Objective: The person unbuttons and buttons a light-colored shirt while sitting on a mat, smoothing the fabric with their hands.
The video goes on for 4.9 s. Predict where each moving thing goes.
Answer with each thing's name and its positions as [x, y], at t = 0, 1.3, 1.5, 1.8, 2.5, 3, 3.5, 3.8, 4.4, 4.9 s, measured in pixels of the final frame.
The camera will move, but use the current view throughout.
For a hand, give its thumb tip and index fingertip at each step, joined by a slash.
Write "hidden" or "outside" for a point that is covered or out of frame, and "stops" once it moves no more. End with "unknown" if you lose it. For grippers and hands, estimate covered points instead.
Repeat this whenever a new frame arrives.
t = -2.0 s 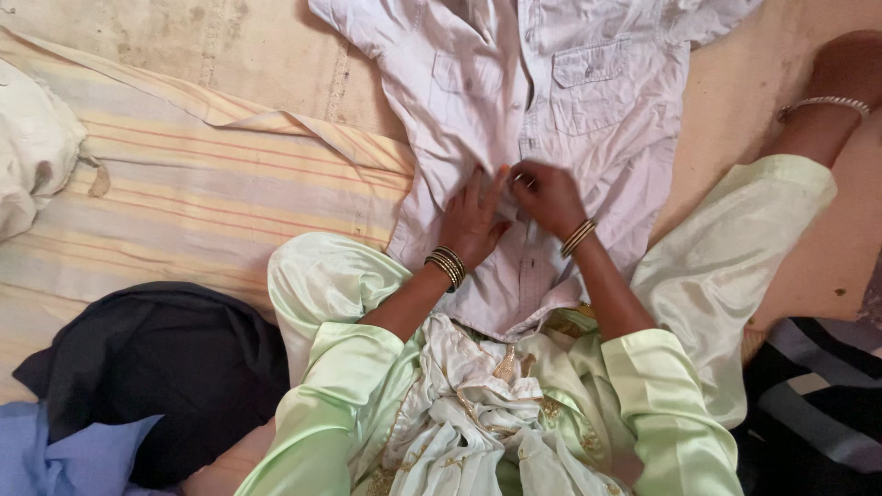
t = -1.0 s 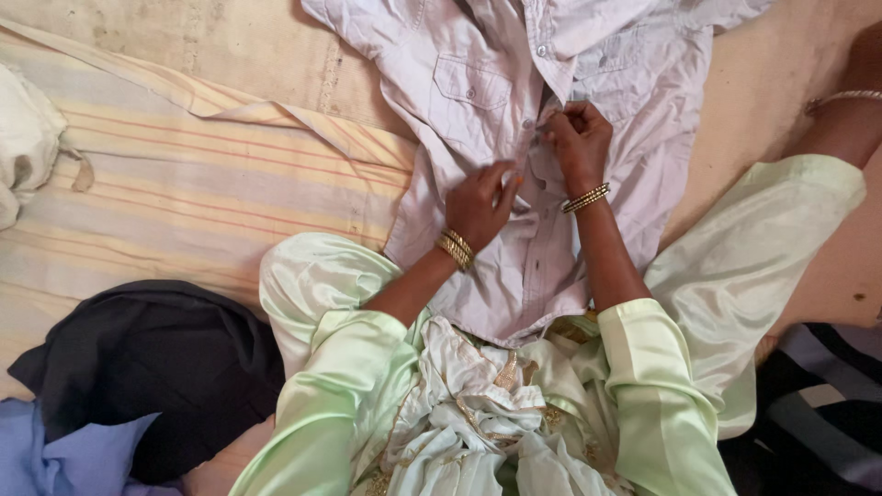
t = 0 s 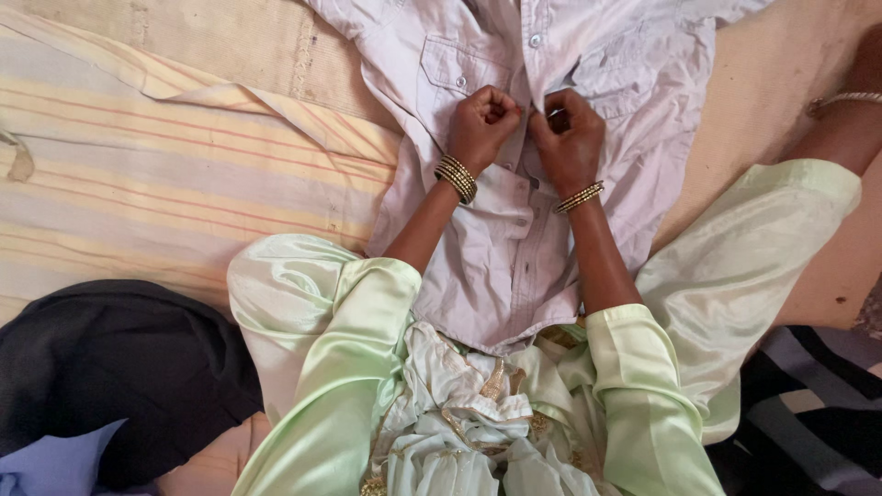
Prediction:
pale lavender short-sleeved button-up shirt: [532, 116] [527, 116] [527, 115] [522, 115] [519, 113] [516, 114] [514, 114] [515, 112] [533, 89] [549, 102]
left hand: [519, 111]/[513, 110] [523, 105]/[524, 100] [521, 107]/[524, 103] [521, 102]/[516, 109] [512, 103]/[506, 88] [512, 105]/[503, 89] [510, 104]/[500, 86] [506, 100]/[499, 84] [532, 133]/[522, 87] [520, 242]/[512, 186]
right hand: [539, 113]/[547, 112] [535, 110]/[534, 104] [536, 109]/[532, 106] [523, 116]/[527, 112] [521, 117]/[527, 105] [522, 118]/[527, 109] [521, 120]/[524, 111] [521, 112]/[523, 105] [534, 135]/[545, 93] [538, 211]/[560, 164]

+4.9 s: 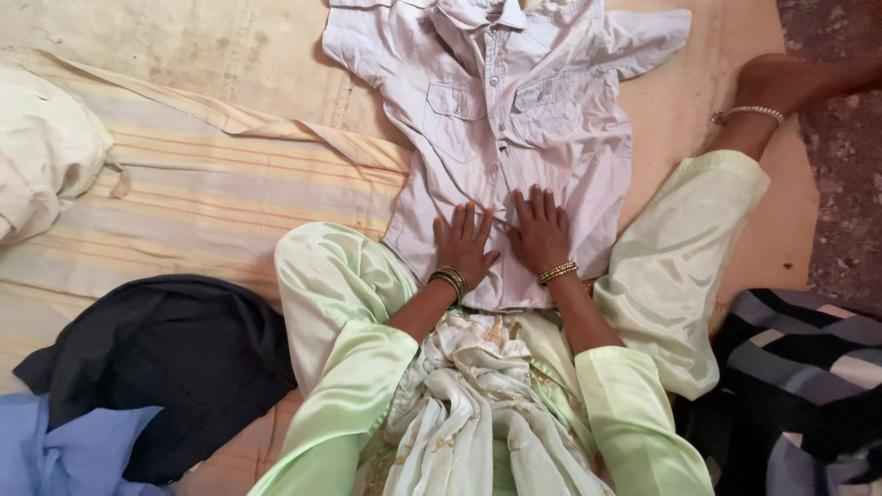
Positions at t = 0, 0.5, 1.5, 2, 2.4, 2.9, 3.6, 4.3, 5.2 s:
pale lavender short-sleeved button-up shirt: [503, 146] [500, 152] [499, 160] [509, 168] [511, 163] [498, 143] [497, 141] [496, 148] [497, 160]
left hand: [498, 254]/[487, 210] [435, 219]/[387, 191] [423, 230]/[419, 212] [390, 258]/[373, 229] [458, 239]/[443, 214] [499, 284]/[501, 285] [503, 266]/[503, 265] [491, 237]/[497, 222] [485, 287]/[482, 285]
right hand: [509, 228]/[519, 189] [570, 233]/[606, 210] [577, 241]/[567, 227] [576, 273]/[597, 245] [574, 269]/[606, 244] [513, 200]/[519, 176] [529, 181]/[532, 178] [513, 191]/[517, 188] [497, 187]/[498, 177]

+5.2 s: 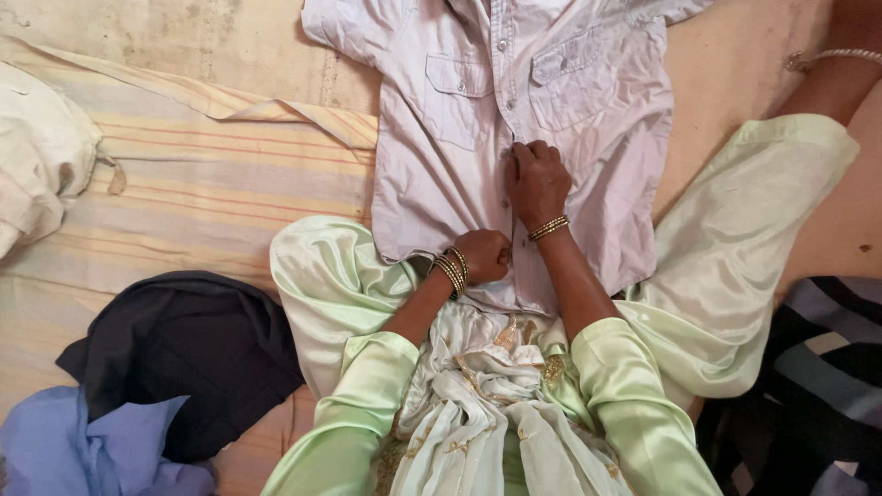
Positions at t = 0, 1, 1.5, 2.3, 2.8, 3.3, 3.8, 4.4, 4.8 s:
pale lavender short-sleeved button-up shirt: [514, 124] [506, 128] [503, 127] [502, 129] [498, 131] [501, 127] [504, 123] [511, 109] [521, 67]
left hand: [500, 267]/[496, 264] [499, 157]/[499, 155] [503, 158]/[498, 161] [496, 159]/[499, 157] [494, 156]/[489, 143] [498, 159]/[493, 145] [450, 138]/[397, 109] [422, 60]/[391, 52] [510, 127]/[470, 57]
right hand: [514, 157]/[515, 145] [515, 157]/[518, 150] [509, 157]/[511, 159] [507, 163]/[510, 160] [503, 167]/[504, 163] [509, 155]/[511, 150] [546, 143]/[586, 111] [639, 60]/[652, 64] [521, 130]/[551, 76]

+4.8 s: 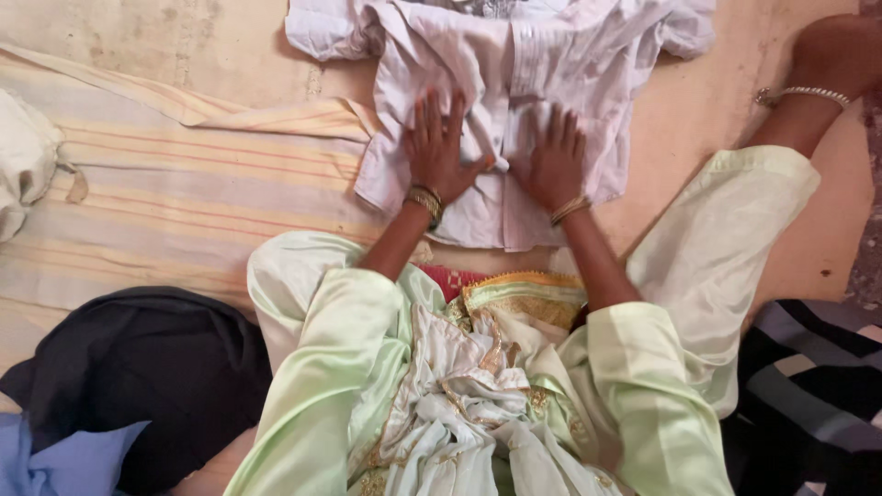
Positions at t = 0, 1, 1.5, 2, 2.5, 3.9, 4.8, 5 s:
pale lavender short-sleeved button-up shirt: [507, 99] [527, 101] [519, 111] [526, 107] [521, 128] [520, 133] [516, 112] [514, 109]
left hand: [496, 158]/[458, 90] [504, 200]/[508, 195] [493, 232]/[497, 214] [508, 267]/[505, 263] [497, 239]/[504, 228] [507, 229]/[507, 222] [510, 218]/[511, 210] [507, 218]/[506, 211]
right hand: [507, 159]/[536, 108] [512, 216]/[521, 194] [535, 239]/[544, 210] [527, 250]/[537, 227] [521, 249]/[526, 231] [517, 227]/[517, 225] [522, 220]/[528, 218] [516, 219]/[522, 218]

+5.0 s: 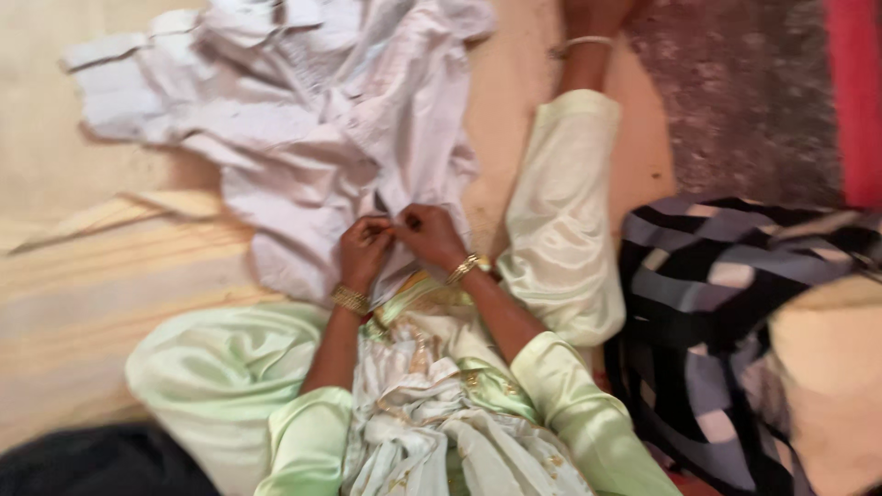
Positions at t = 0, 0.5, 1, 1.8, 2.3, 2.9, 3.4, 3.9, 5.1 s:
pale lavender short-sleeved button-up shirt: [356, 132] [357, 142] [351, 146] [357, 151] [359, 153] [354, 154] [356, 154] [358, 139] [371, 169]
left hand: [391, 230]/[388, 224] [387, 232]/[387, 225] [391, 238]/[389, 234] [385, 238]/[383, 233] [384, 242]/[382, 235] [386, 241]/[385, 239] [382, 236]/[377, 227] [393, 283]/[389, 262] [435, 315]/[422, 309]
right hand: [396, 228]/[402, 225] [400, 232]/[400, 231] [389, 241]/[395, 237] [392, 240]/[393, 233] [398, 237]/[392, 234] [391, 251]/[390, 241] [398, 231]/[392, 224] [424, 219]/[444, 194] [405, 264]/[407, 227]

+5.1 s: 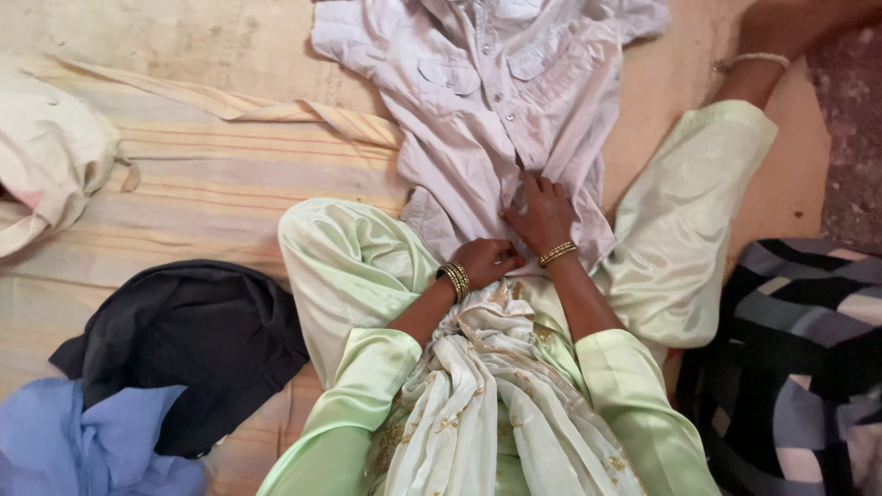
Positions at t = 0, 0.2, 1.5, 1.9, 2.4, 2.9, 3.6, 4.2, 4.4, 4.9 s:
left hand: [522, 264]/[510, 261] [517, 261]/[507, 258] [503, 197]/[502, 194] [502, 196]/[502, 194] [500, 197]/[501, 194] [499, 194]/[498, 187] [513, 214]/[513, 199] [496, 165]/[496, 162] [496, 175]/[496, 166] [496, 173]/[497, 168]
right hand: [509, 211]/[522, 177] [519, 208]/[527, 176] [512, 197]/[520, 191] [514, 193]/[518, 187] [512, 198]/[510, 194] [511, 196]/[512, 193] [511, 173]/[520, 147] [513, 166]/[518, 156] [515, 166]/[518, 157] [510, 172]/[515, 169]

